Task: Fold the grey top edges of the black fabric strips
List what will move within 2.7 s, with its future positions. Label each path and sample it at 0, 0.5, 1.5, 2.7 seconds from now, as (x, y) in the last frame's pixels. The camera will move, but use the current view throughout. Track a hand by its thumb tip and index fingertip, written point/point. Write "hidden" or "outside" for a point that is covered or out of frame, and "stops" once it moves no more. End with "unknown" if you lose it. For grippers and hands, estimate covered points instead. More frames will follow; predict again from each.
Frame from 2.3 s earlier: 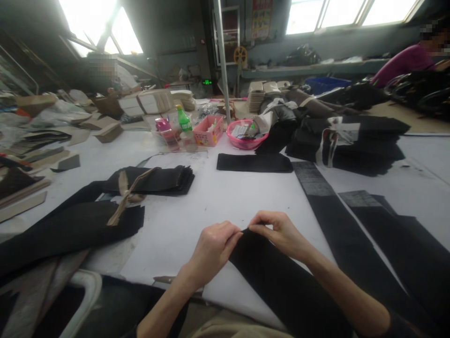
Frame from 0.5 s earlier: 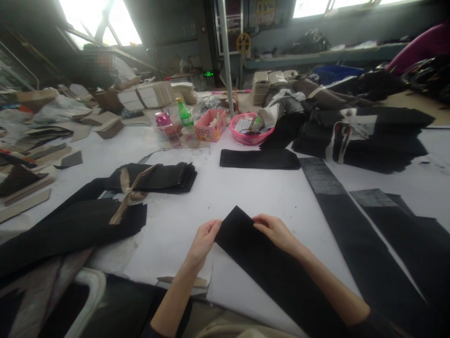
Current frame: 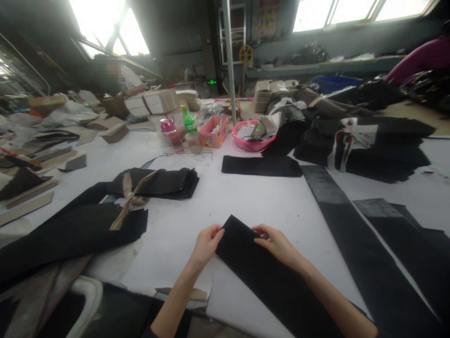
black fabric strip with folded edge: (274, 280) (268, 244) hidden (258, 169)
long black fabric strip with grey end: (348, 237) (348, 237) (348, 237) (362, 257)
left hand: (225, 230)/(228, 233) (214, 208)/(215, 212) unknown
right hand: (257, 241)/(252, 233) (324, 257)/(321, 262) (333, 218)/(328, 207) (402, 329)/(399, 303)

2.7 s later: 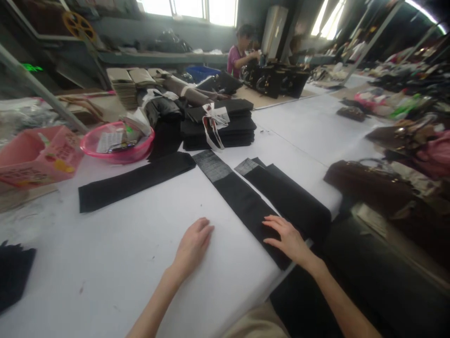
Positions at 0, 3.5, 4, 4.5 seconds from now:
long black fabric strip with grey end: (246, 205) (205, 271) (188, 282) (177, 276)
left hand: (208, 234)/(214, 229) (200, 316)/(203, 262) (163, 260)/(159, 250) (164, 274)/(152, 258)
right hand: (267, 238)/(262, 224) outside unknown

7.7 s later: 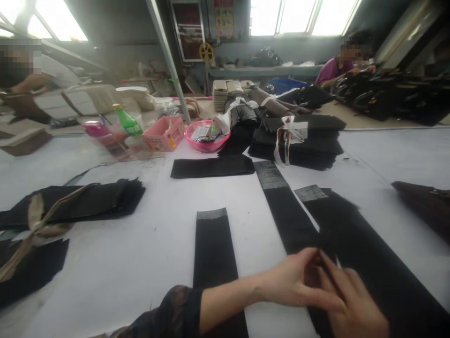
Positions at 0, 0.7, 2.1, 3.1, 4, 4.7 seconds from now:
black fabric strip with grey end: (334, 286) (250, 295) (194, 255) (201, 242) (205, 240) (205, 237)
left hand: (348, 309)/(337, 261) (258, 289)/(270, 273) (194, 229)/(194, 235) (198, 222)/(195, 234) stops
right hand: (324, 285)/(323, 258) (277, 238)/(275, 222) (217, 227)/(215, 226) (225, 214)/(227, 221) stops

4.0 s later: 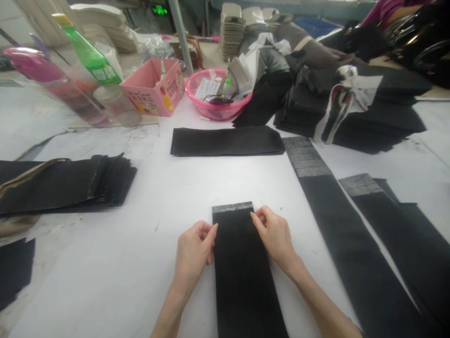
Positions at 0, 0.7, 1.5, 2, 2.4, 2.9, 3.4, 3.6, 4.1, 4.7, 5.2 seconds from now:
black fabric strip with grey end: (245, 277) (244, 272) (243, 274) (243, 275) (244, 275) (245, 278) (246, 283) (247, 288) (249, 295) stops
left hand: (218, 225)/(213, 239) (218, 225)/(214, 240) (217, 224)/(214, 240) (217, 224)/(214, 240) (217, 225)/(214, 240) (216, 225)/(213, 240) (216, 226)/(212, 238) (213, 227)/(209, 231) (218, 231)/(225, 220) (217, 218)/(223, 203) (220, 218)/(224, 210)
right hand: (253, 214)/(257, 222) (253, 215)/(256, 217) (252, 214)/(256, 217) (252, 214)/(255, 216) (253, 214)/(256, 217) (252, 214)/(255, 217) (252, 213)/(258, 217) (252, 214)/(257, 217) (252, 204)/(252, 203) (237, 209)/(236, 206) (237, 210)/(234, 210)

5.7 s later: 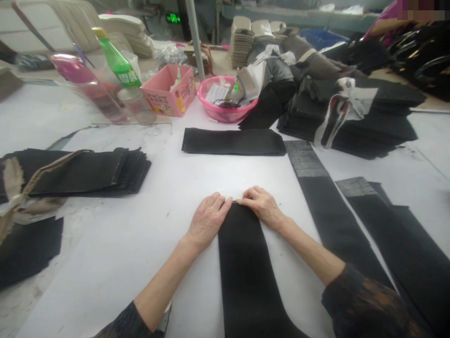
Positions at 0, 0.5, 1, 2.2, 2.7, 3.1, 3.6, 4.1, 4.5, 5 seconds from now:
black fabric strip with grey end: (247, 272) (247, 269) (246, 266) (247, 265) (249, 265) (248, 265) (249, 270) (248, 268) (247, 266) (244, 263)
left hand: (225, 210)/(233, 199) (228, 211)/(233, 203) (229, 212)/(234, 202) (231, 212)/(242, 201) (232, 211)/(244, 201) (233, 210)/(246, 200) (227, 208)/(234, 200) (219, 208)/(223, 204) stops
right hand: (243, 203)/(237, 202) (244, 204)/(235, 201) (244, 206)/(235, 201) (253, 203)/(245, 200) (255, 202)/(248, 199) (258, 204)/(248, 200) (242, 204)/(237, 200) (240, 205)/(228, 201) stops

